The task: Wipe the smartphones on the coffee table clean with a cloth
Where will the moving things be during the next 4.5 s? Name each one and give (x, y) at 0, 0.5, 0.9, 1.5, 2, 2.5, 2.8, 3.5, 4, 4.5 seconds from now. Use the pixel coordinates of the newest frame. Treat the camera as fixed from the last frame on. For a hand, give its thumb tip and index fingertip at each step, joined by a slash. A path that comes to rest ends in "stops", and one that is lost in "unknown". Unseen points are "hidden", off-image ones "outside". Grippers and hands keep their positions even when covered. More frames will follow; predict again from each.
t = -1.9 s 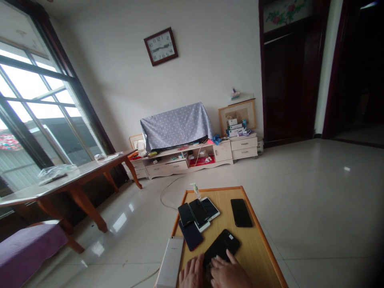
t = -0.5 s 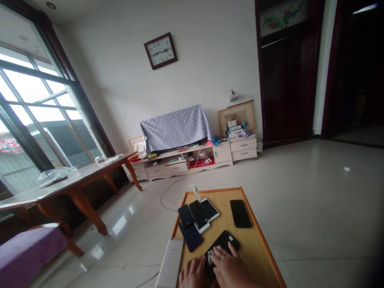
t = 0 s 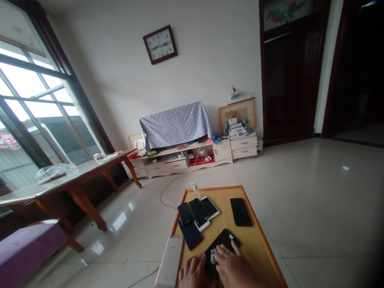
small white cloth: (215, 254) (218, 259) (216, 252) (222, 258) (212, 245) (221, 256) (214, 243) (221, 246) (223, 247) (218, 241)
right hand: (218, 267)/(210, 255) (224, 275)/(214, 259) (219, 262)/(211, 252) (227, 273)/(218, 257) (216, 253)/(209, 244) (226, 268)/(218, 254) (218, 251)/(210, 242) (224, 257)/(217, 246) (228, 260)/(220, 246) (222, 248)/(215, 238)

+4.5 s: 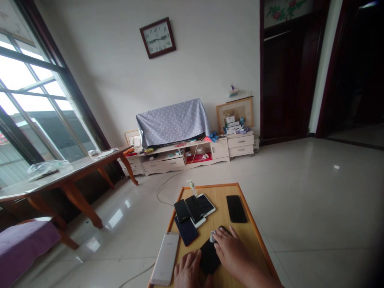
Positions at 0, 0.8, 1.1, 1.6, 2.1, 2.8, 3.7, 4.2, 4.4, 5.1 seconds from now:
small white cloth: (214, 237) (221, 238) (217, 231) (220, 231) (225, 235) (212, 265) (218, 243) (207, 245) (204, 243) (221, 250)
left hand: (206, 282)/(201, 252) (207, 274)/(203, 251) (207, 275)/(202, 250) (207, 275)/(202, 250) (208, 275)/(202, 251) (208, 276)/(202, 251) (207, 276)/(201, 251) (207, 277)/(202, 251) stops
right hand: (218, 244)/(211, 234) (225, 248)/(220, 236) (217, 241)/(215, 230) (218, 241)/(217, 228) (223, 248)/(221, 234) (216, 279)/(211, 260) (220, 257)/(216, 242) (210, 251)/(205, 241) (209, 249)/(203, 240) (225, 260)/(218, 250)

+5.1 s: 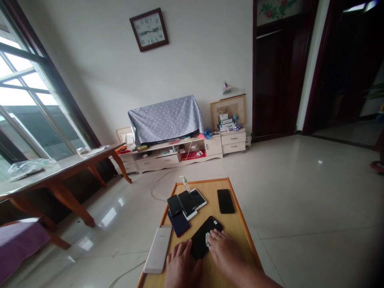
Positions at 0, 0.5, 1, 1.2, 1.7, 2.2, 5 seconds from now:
black smartphone with white sticker: (205, 236) (205, 236) (207, 238) (208, 238) (207, 235) (206, 244) (207, 244)
small white cloth: (208, 238) (215, 227) (218, 226) (219, 222) (223, 226) (222, 227) hidden
left hand: (197, 263)/(191, 241) (199, 263)/(193, 242) (202, 262)/(198, 246) (201, 260)/(198, 245) (195, 252)/(197, 252) (189, 234)/(191, 243) unknown
right hand: (211, 246)/(206, 238) (220, 229)/(218, 228) (224, 228)/(218, 223) (224, 225)/(221, 223) (222, 218)/(222, 223) (219, 221)/(217, 224) (221, 237)/(216, 237)

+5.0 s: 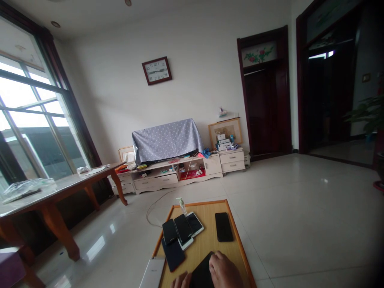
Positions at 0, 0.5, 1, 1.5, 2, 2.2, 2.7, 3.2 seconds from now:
right hand: (216, 269)/(210, 270) (210, 274)/(201, 267) outside/(182, 283) (186, 285)/(185, 274) outside/(183, 277) outside outside outside

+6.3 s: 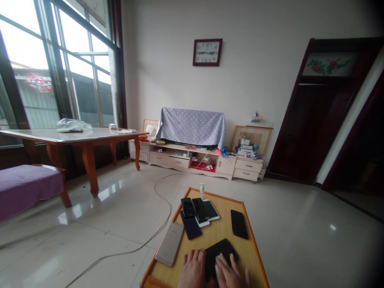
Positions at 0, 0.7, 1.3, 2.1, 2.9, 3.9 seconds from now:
small white cloth: (220, 259) (229, 250) (228, 247) (215, 251) (225, 244) hidden
right hand: (218, 268)/(214, 258) (228, 257)/(225, 248) (229, 253)/(226, 245) (217, 261)/(212, 251) (226, 250)/(223, 242) (220, 250)/(215, 243)

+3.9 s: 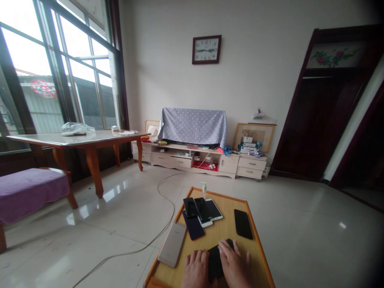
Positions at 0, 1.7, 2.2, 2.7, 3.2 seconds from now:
left hand: (214, 282)/(210, 256) (208, 268)/(207, 249) (211, 271)/(210, 255) (215, 274)/(210, 255) (217, 274)/(212, 255)

